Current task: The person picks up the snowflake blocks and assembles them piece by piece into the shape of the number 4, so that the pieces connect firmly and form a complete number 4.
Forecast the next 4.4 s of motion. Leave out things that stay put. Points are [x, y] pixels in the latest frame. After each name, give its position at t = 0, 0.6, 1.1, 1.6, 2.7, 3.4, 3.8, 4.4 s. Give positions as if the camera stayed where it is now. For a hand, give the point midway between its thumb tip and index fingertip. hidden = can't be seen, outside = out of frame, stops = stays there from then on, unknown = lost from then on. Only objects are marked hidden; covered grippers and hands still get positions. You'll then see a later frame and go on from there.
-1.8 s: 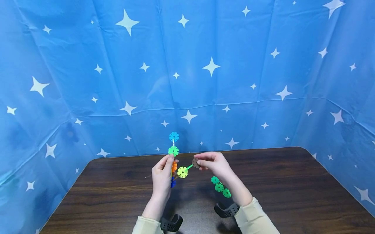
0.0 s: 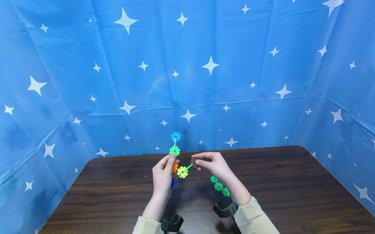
dark green snowflake block: hidden hidden hidden hidden [231, 180] [231, 180] [232, 181] [219, 161]
right hand: [190, 156] [189, 157] [189, 156] [189, 155] [223, 170] [224, 174] [225, 176] [212, 156]

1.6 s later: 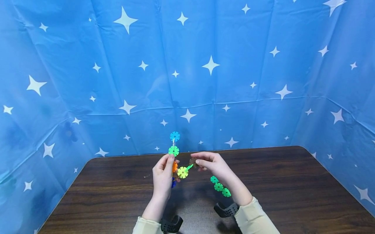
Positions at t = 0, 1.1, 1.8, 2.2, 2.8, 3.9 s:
dark green snowflake block: hidden [231, 180] [231, 180] [232, 181] [219, 161] [202, 157]
right hand: [189, 155] [223, 171] [224, 175] [225, 176] [212, 156] [198, 153]

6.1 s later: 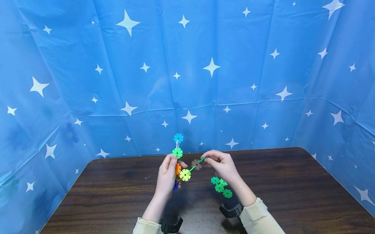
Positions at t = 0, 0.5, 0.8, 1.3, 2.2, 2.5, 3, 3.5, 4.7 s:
light green snowflake block: [227, 194] [227, 194] [227, 194] [227, 194] [227, 194] [227, 194] [227, 194] [229, 194] [214, 155]
left hand: [176, 155] [184, 159] [184, 159] [185, 160] [184, 159] [185, 160] stops
right hand: [198, 155] [198, 154] [198, 155] [198, 156] [216, 178] [220, 185] [220, 189] [222, 188] [207, 149]

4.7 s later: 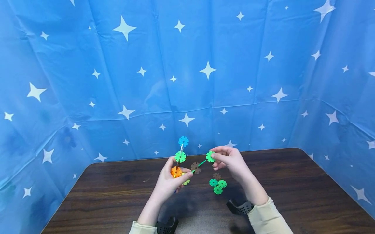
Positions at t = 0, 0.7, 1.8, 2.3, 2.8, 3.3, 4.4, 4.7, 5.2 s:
brown snowflake block: [196, 168] [196, 168] [197, 173] [198, 174] [198, 174] [198, 174] [199, 175] [200, 176] [197, 173]
dark green snowflake block: [202, 163] [202, 164] [203, 169] [204, 171] [204, 170] [204, 172] [205, 172] [205, 172] [203, 170]
light green snowflake block: [211, 157] [208, 160] [210, 165] [211, 167] [211, 167] [211, 168] [212, 168] [213, 169] [210, 166]
light green snowflake block: [222, 184] [222, 184] [222, 184] [222, 184] [222, 184] [222, 185] [203, 185] stops
right hand: [205, 151] [202, 155] [203, 158] [214, 165] [215, 177] [215, 179] [199, 177] stops

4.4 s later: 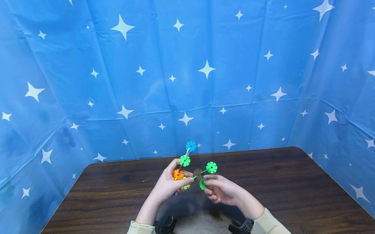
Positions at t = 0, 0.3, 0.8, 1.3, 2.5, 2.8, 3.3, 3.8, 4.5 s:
right hand: [198, 177] [200, 178] [199, 178] [196, 177] [195, 174] [197, 176] [195, 174] [197, 165] [199, 167]

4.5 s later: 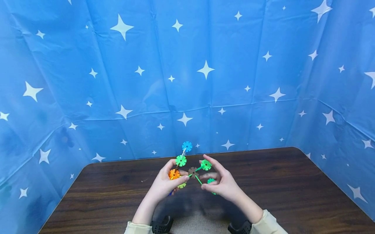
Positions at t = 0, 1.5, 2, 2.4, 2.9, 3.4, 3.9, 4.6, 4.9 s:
dark green snowflake block: [199, 169] [203, 176] [204, 175] [205, 177] [204, 175] [203, 175] [200, 173] [203, 175] [204, 176]
light green snowflake block: [206, 164] [211, 176] [213, 173] [213, 175] [213, 174] [211, 173] [208, 170] [212, 173] [212, 174]
right hand: [198, 167] [194, 178] [195, 176] [195, 178] [194, 176] [197, 171] [206, 166] [209, 187] [209, 187]

